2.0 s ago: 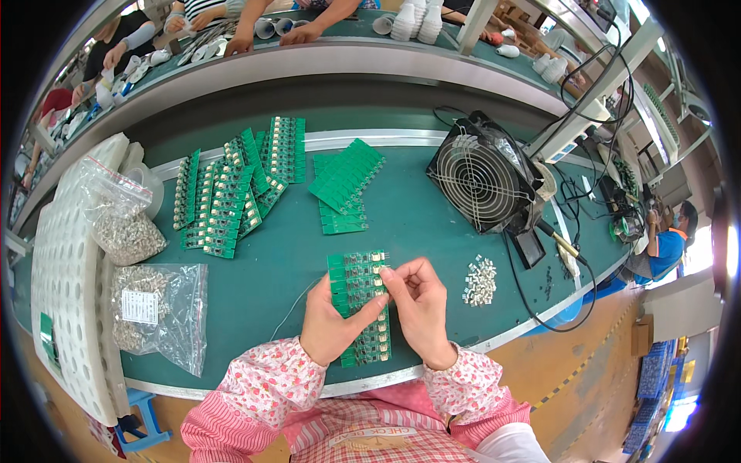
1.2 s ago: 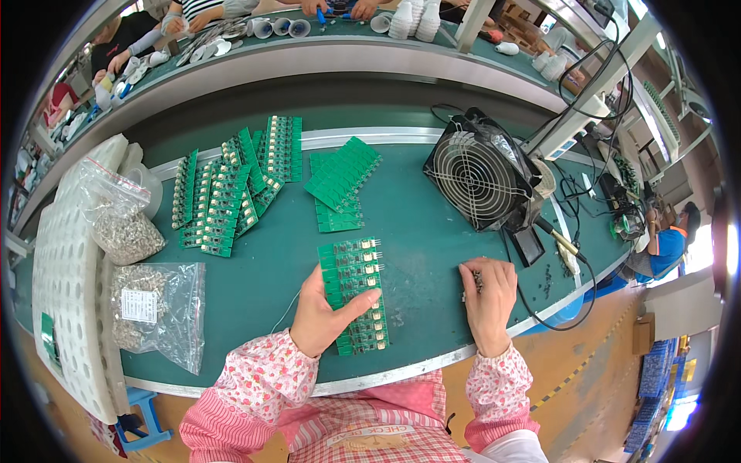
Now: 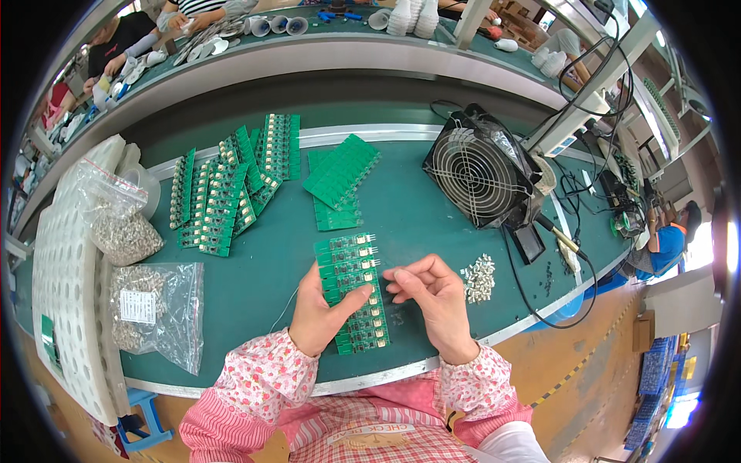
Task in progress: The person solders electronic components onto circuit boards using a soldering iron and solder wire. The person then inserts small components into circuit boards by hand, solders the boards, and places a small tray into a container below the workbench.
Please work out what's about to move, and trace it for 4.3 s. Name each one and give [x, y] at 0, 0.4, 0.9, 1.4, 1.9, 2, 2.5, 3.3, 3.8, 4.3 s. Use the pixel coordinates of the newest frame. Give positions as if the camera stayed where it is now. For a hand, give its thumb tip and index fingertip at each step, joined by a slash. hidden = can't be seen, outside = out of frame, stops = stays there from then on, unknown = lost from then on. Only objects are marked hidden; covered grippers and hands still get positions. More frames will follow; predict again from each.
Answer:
green circuit board panel: [352, 292] [353, 292] [356, 295] [363, 290] [361, 284] [365, 285] [363, 284] [381, 316] [391, 324] [392, 328]
soldering iron: [549, 226] [549, 226] [549, 226] [549, 226] [549, 226] [549, 226] [549, 226] [549, 226] [549, 226] [565, 276]
solder wire: [287, 304] [287, 303] [292, 301] [301, 310] [299, 314] [299, 315] [299, 307] [356, 277] [360, 287] [361, 300]
left hand: [368, 290]/[357, 258] [372, 292]/[358, 259] [377, 298]/[362, 261] [385, 309]/[371, 265] [382, 302]/[373, 270] [384, 302]/[374, 271] [384, 302]/[371, 266] [371, 323]/[358, 298] [370, 326]/[363, 305] [369, 335]/[360, 316]
right hand: [399, 276]/[400, 272] [389, 274]/[389, 275] [385, 281]/[386, 284] [395, 280]/[396, 278] [403, 283]/[402, 279] [404, 282]/[405, 278] [397, 297]/[392, 288] [418, 327]/[417, 318] [567, 240]/[555, 233] [554, 274]/[562, 265]

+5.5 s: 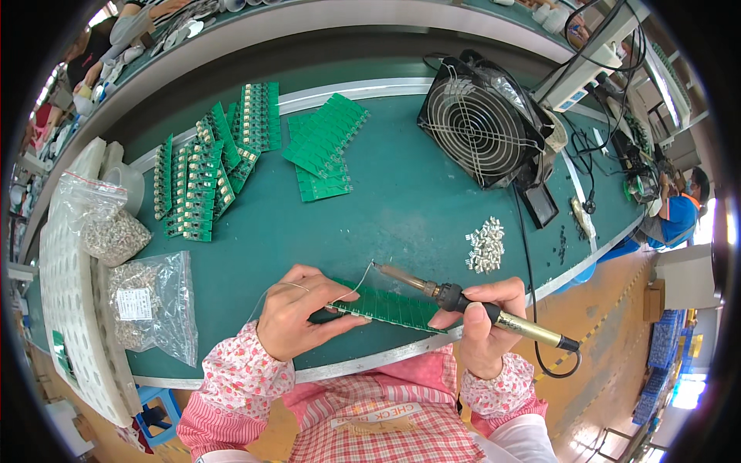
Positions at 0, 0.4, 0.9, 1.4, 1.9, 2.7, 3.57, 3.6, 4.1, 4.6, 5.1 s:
soldering iron: [472, 306] [471, 315] [469, 312] [475, 306] [470, 308] [455, 284] [447, 307] [447, 306] [444, 301] [554, 261] [573, 196]
solder wire: [354, 287] [353, 293] [354, 293] [354, 281] [336, 264] [344, 273] [339, 271] [339, 271] [338, 271] [332, 266] [334, 258]
left hand: [360, 320]/[352, 299] [357, 322]/[351, 300] [357, 323]/[351, 299] [363, 314]/[352, 294] [348, 310]/[350, 277] [344, 311]/[348, 285] [341, 313]/[347, 278] unknown
right hand: [463, 308]/[476, 294] [466, 309]/[468, 305] [465, 303]/[468, 304] [479, 300]/[479, 293] [474, 303]/[478, 291] [457, 275]/[461, 264] [446, 291]/[450, 293] [447, 289]/[450, 292] [446, 282]/[448, 290] [560, 250]/[549, 252] [568, 185]/[561, 184]

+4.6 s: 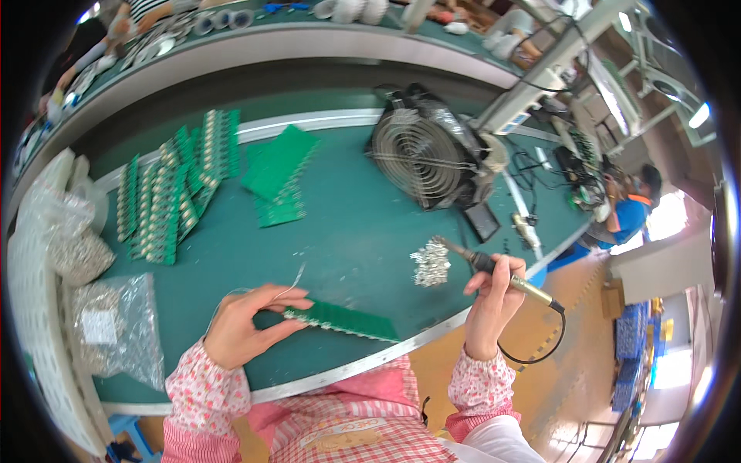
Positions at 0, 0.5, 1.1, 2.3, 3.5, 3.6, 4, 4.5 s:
green circuit board panel: [343, 321] [341, 320] [332, 295] [300, 266] [319, 280] [314, 278] [306, 271] [302, 270]
soldering iron: [497, 270] [514, 212] [505, 206] stops
solder wire: [289, 287] [291, 280] [270, 241] hidden [257, 300] [252, 311] [251, 304] [249, 313]
left hand: [299, 328]/[304, 293] [299, 321]/[300, 292] [285, 279]/[282, 263] [313, 272]/[304, 245] [341, 302]/[332, 273] [340, 301]/[330, 271] [330, 289]/[314, 255] [326, 293]/[309, 259]
right hand: [503, 260]/[493, 264] [510, 203]/[504, 202] [367, 330]/[375, 310] [425, 263]/[428, 256] [348, 283]/[349, 282] [352, 281]/[354, 277] [429, 258]/[435, 249] [399, 265]/[404, 261]

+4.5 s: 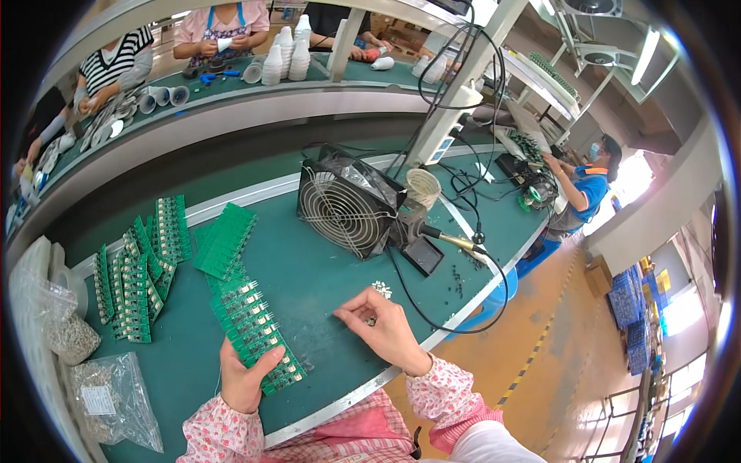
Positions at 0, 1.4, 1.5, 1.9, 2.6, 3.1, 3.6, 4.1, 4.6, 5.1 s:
green circuit board panel: [256, 336] [269, 342] [271, 341] [259, 336] [259, 337] [258, 335] [257, 329] [250, 329] [246, 324] [253, 328]
left hand: [281, 353]/[261, 325] [297, 361]/[284, 334] [299, 361]/[286, 334] [285, 352]/[269, 327] [283, 351]/[267, 325] [282, 351]/[265, 322] [286, 346]/[267, 322] [283, 348]/[264, 327] [275, 341]/[258, 325] [283, 352]/[271, 326]
right hand: [345, 315]/[351, 311] [301, 345]/[307, 325] [301, 345]/[309, 327] [360, 319]/[362, 306] [372, 329]/[372, 322] [377, 321]/[378, 318] [307, 330]/[300, 331] [296, 335]/[289, 337] [289, 336]/[283, 335] [294, 339]/[293, 340]

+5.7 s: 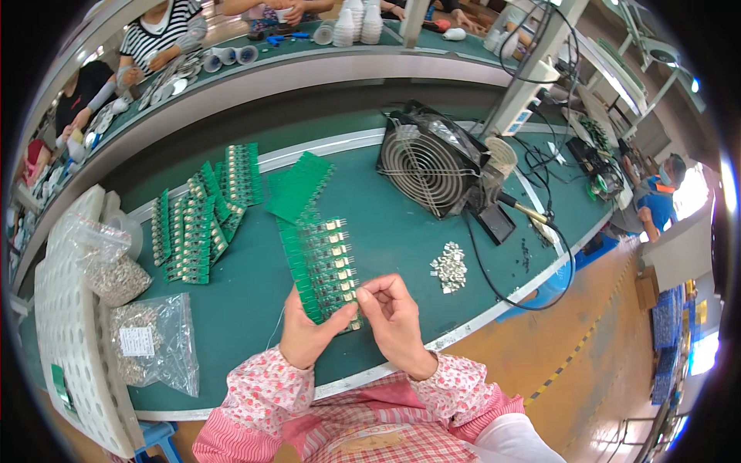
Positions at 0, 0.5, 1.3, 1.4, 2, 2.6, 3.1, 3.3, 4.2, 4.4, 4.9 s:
right hand: [362, 293]/[365, 291] [442, 278]/[446, 269] [442, 272]/[448, 267] [443, 266]/[448, 263] [422, 273]/[409, 276] [406, 288]/[401, 276] [399, 294]/[395, 288] [401, 292]/[393, 286] [390, 286]/[390, 282] [379, 286]/[378, 281] [368, 287]/[368, 289]

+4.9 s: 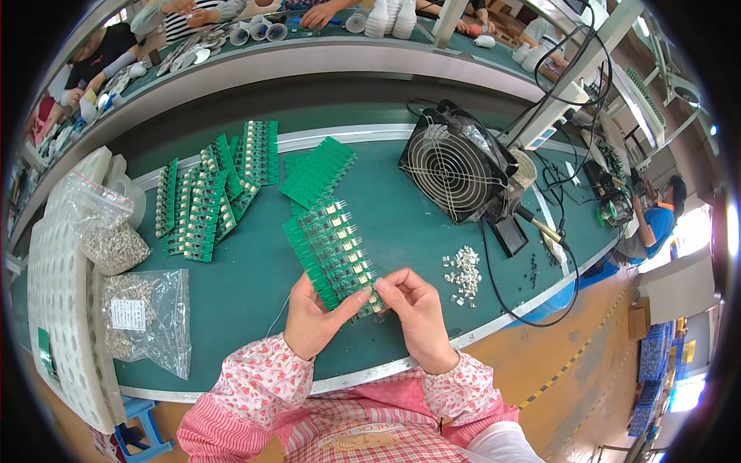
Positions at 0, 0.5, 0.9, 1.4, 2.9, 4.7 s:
green circuit board panel: [333, 262] [339, 264] [333, 261] [330, 258] [336, 259] [314, 251]
left hand: [364, 296]/[352, 265] [368, 301]/[356, 270] [371, 307]/[363, 287] [367, 301]/[359, 284] [377, 302]/[371, 286] [364, 290]/[358, 276]
right hand: [380, 286]/[380, 288] [379, 290]/[382, 291] [390, 287]/[401, 279] [444, 272]/[450, 269] [383, 290]/[388, 287] [392, 278]/[390, 276]

